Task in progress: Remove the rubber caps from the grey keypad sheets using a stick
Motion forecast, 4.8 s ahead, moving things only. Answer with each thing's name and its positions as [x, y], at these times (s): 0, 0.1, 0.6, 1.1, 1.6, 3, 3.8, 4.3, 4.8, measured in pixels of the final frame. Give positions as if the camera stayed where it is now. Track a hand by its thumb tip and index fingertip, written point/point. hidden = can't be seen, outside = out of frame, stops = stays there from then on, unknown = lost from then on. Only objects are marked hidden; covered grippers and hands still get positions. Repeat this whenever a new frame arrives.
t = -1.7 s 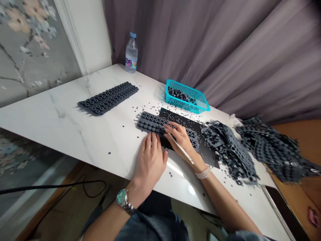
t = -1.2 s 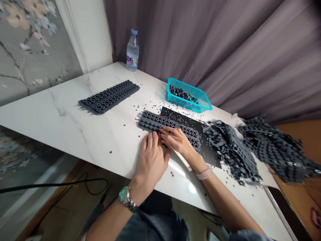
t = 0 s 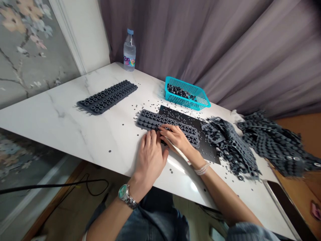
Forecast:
flat white stick: [178, 151] [177, 150] [176, 150] [186, 135] [177, 143] [174, 148] [174, 137] [169, 140] [165, 144]
left hand: [166, 148]/[158, 137] [166, 148]/[159, 136] [165, 148]/[158, 137] [167, 147]/[159, 131] [162, 146]/[154, 131] [158, 147]/[154, 131] stops
right hand: [162, 137]/[158, 134] [162, 136]/[159, 133] [162, 137]/[158, 134] [177, 123]/[176, 121] [162, 132]/[158, 128] [158, 135]/[154, 132] [168, 123]/[164, 123] [155, 129]/[153, 126] [153, 131]/[150, 129]

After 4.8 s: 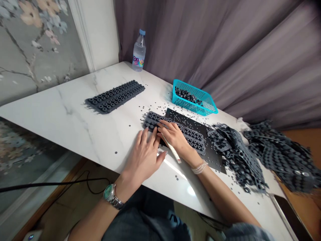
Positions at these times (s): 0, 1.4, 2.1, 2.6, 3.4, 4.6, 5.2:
grey rubber keypad sheet: [174, 131] [178, 130] [185, 125] [181, 124] stops
flat white stick: [171, 148] [215, 154] [220, 141] [191, 158] [184, 157] [192, 146] [186, 153]
left hand: [165, 151]/[160, 134] [185, 127]/[180, 122] [170, 121]/[170, 113] [172, 131]/[175, 122] [173, 133]/[173, 120] [173, 134]/[174, 120] [169, 135]/[170, 119]
right hand: [159, 134]/[157, 132] [213, 140]/[207, 141] [212, 129]/[208, 129] [180, 139]/[176, 135] [178, 138]/[174, 137] [189, 134]/[184, 132] [174, 136]/[171, 134]

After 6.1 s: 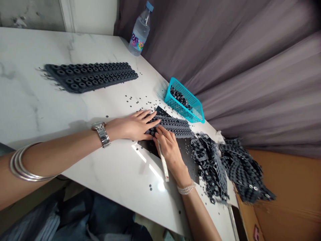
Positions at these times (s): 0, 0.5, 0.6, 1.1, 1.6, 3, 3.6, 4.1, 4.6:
flat white stick: [163, 160] [178, 153] [176, 160] [165, 167] [176, 162] [174, 166] [165, 169] [169, 169] [160, 168]
right hand: [155, 139]/[152, 137] [170, 134]/[169, 131] [166, 139]/[164, 136] [156, 144]/[154, 141] [166, 141]/[165, 138] [165, 143]/[163, 140] [156, 145]/[155, 141] [158, 144]/[156, 141] [156, 143]/[152, 140]

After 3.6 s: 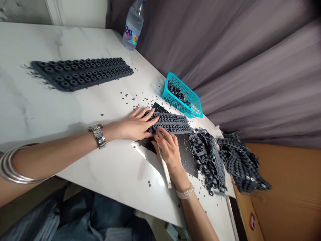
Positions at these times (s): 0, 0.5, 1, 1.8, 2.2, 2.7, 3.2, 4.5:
flat white stick: [164, 165] [167, 165] [159, 165] [163, 168] [160, 166] [161, 167] [161, 168] [163, 158]
left hand: [151, 133]/[158, 117] [151, 134]/[158, 118] [152, 134]/[159, 121] [144, 130]/[154, 113] [144, 131]/[154, 113] [146, 131]/[153, 112] [146, 131]/[154, 111] [144, 125]/[151, 110]
right hand: [155, 142]/[153, 138] [156, 141]/[154, 138] [154, 140]/[151, 138] [151, 143]/[149, 140] [151, 142]/[148, 138] [151, 142]/[148, 139] [150, 142]/[148, 139] [151, 135]/[149, 132]

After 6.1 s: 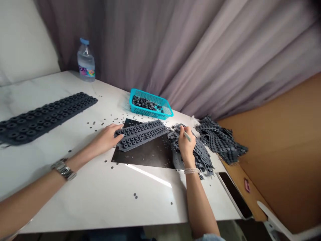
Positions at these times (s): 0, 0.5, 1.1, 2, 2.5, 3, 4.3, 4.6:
grey rubber keypad sheet: [141, 134] [141, 133] [164, 109] [146, 100] [146, 115] [128, 135] [131, 136] [130, 135]
flat white stick: [187, 136] [184, 135] [186, 135] [176, 142] [158, 146] [151, 151] [172, 145] [170, 147]
left hand: [123, 133]/[124, 124] [124, 135]/[122, 129] [169, 84]/[168, 80] [157, 65]/[155, 50] [179, 92]/[181, 84] unknown
right hand: [182, 127]/[182, 130] [182, 127]/[179, 129] [183, 126]/[180, 129] [165, 134]/[160, 133] [150, 141]/[148, 132] [141, 142]/[144, 149] [157, 145]/[154, 155] [154, 148]/[152, 156]

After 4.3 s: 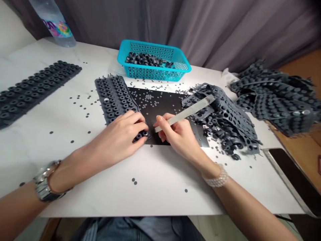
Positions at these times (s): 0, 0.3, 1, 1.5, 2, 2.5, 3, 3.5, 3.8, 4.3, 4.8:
flat white stick: [185, 114] [180, 117] [182, 119] [178, 119] [192, 110] [182, 114] [180, 114] [187, 111] [184, 110] [175, 109] [174, 110]
small dark rubber cap: hidden hidden hidden hidden hidden hidden hidden [131, 109] [125, 116] hidden hidden
left hand: [144, 133]/[147, 133] [144, 133]/[147, 134] [144, 132]/[146, 134] [143, 121]/[143, 121] [131, 111]/[132, 109] [145, 128]/[149, 126] [146, 128]/[147, 129] [136, 108]/[136, 107] [131, 104]/[132, 104] [144, 123]/[148, 122] [142, 110]/[142, 111]
right hand: [157, 117]/[156, 131] [154, 121]/[154, 133] [153, 121]/[154, 133] [152, 121]/[157, 135] [166, 106]/[162, 115] [156, 117]/[154, 127] [154, 118]/[154, 129] [160, 111]/[157, 122] [158, 109]/[155, 120] [152, 112]/[150, 121] [151, 113]/[149, 122]

